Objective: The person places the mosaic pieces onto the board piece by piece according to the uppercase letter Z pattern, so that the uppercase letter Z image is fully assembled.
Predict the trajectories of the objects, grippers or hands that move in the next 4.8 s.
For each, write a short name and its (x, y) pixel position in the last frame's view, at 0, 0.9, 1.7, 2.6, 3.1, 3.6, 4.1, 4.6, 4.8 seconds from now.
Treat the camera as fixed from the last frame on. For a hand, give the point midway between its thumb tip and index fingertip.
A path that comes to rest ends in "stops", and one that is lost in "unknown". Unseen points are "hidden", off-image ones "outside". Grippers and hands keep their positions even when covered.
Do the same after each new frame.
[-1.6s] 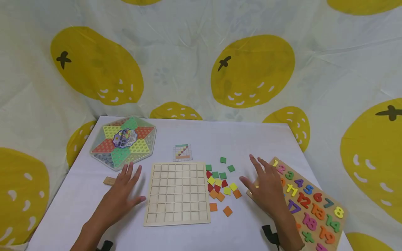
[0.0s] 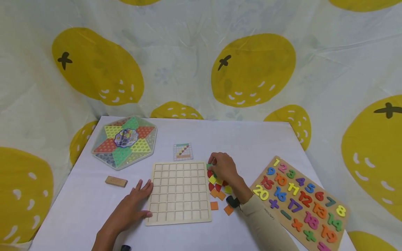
green square tile: (209, 166) (199, 166) (172, 164) (165, 167) stops
right hand: (212, 167) (200, 164) (176, 164) (169, 167) (172, 165) (189, 159) (214, 154) (228, 159) (228, 160)

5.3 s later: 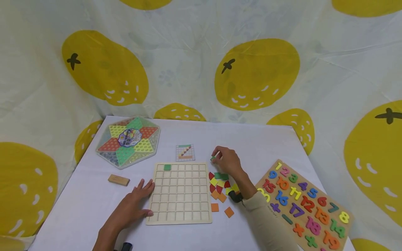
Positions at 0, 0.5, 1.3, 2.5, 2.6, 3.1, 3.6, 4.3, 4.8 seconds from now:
green square tile: (213, 159) (191, 161) (175, 166) stops
green square tile: (217, 176) (217, 176) (217, 176) (217, 176) (217, 176) (218, 175) (214, 168) (192, 167) (182, 167)
right hand: (216, 159) (195, 160) (179, 166) (210, 161) (214, 165) (222, 176) (217, 168) (196, 167) (187, 167)

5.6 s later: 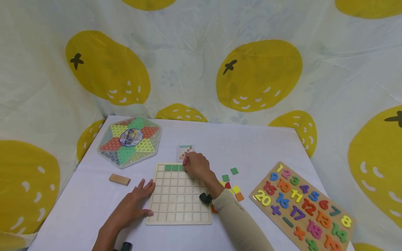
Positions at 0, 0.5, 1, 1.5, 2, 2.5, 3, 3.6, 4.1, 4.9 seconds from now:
green square tile: (225, 178) (225, 178) (225, 178) (225, 178) (225, 179) (219, 174) (202, 170) (189, 167) stops
right hand: (188, 168) (193, 167) (210, 168) (226, 174) (229, 180) (223, 174) (207, 170) (194, 167) (196, 165) (230, 165)

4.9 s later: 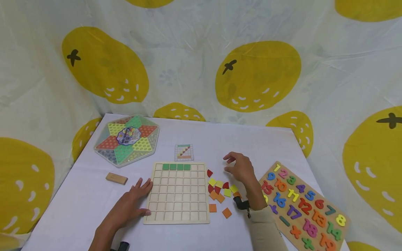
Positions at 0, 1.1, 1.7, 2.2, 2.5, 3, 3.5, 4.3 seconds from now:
green square tile: hidden (221, 170) (197, 167) stops
right hand: (228, 164) (224, 169) (202, 167) (199, 167) (199, 166) (210, 168) (214, 173) (210, 169)

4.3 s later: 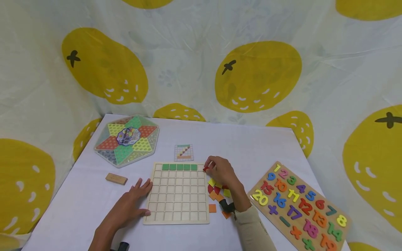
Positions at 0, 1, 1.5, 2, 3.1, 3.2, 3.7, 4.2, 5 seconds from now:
red quarter-circle tile: (206, 169) (194, 174) stops
yellow square tile: (211, 182) (211, 182) (211, 182) (211, 182) (197, 177) (194, 175) (186, 173) stops
right hand: (209, 170) (195, 175) (205, 171) (216, 182) (203, 176) (199, 175) (192, 174) (191, 175) (207, 173)

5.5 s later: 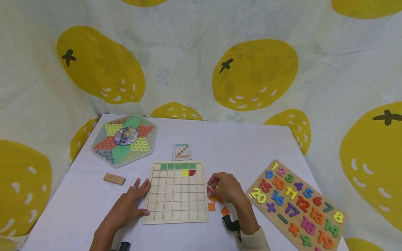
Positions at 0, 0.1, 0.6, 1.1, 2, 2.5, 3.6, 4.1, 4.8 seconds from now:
red quarter-circle tile: (209, 190) (209, 190) (210, 188) (210, 188) (188, 180) (184, 181) stops
right hand: (212, 191) (213, 193) (214, 191) (214, 190) (191, 179) (188, 178) (213, 177) (223, 182) (221, 185)

